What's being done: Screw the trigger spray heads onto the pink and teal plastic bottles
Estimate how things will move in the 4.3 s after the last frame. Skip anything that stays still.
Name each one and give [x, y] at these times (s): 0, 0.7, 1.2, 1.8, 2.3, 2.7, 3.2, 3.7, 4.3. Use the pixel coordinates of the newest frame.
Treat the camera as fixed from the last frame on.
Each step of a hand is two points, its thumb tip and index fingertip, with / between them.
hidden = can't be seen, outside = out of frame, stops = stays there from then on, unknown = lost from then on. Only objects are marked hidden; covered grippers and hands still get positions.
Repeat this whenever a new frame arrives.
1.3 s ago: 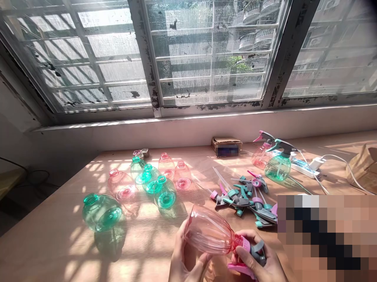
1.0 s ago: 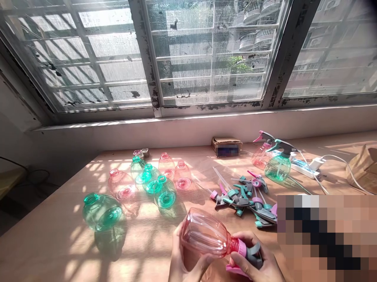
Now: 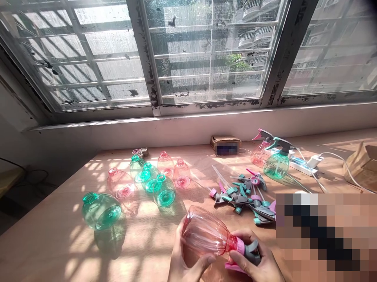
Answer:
left hand: [208, 253]/[189, 216] [205, 245]/[187, 218] [206, 249]/[185, 217] [204, 243]/[186, 217] [203, 242]/[186, 219] [204, 245]/[184, 220] [205, 250]/[186, 217] [207, 250]/[188, 217] [210, 251]/[189, 218]

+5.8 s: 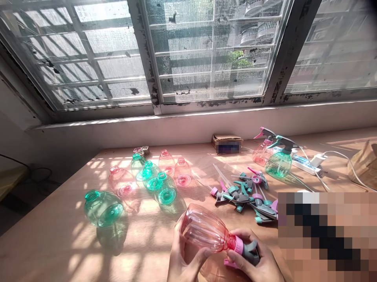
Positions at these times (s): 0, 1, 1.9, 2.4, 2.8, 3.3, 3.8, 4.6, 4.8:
left hand: [204, 246]/[188, 214] [202, 239]/[187, 214] [210, 253]/[191, 214] [208, 252]/[190, 214] [208, 250]/[187, 213] [211, 253]/[189, 212] [210, 252]/[189, 213] [207, 248]/[189, 214] [208, 249]/[189, 216]

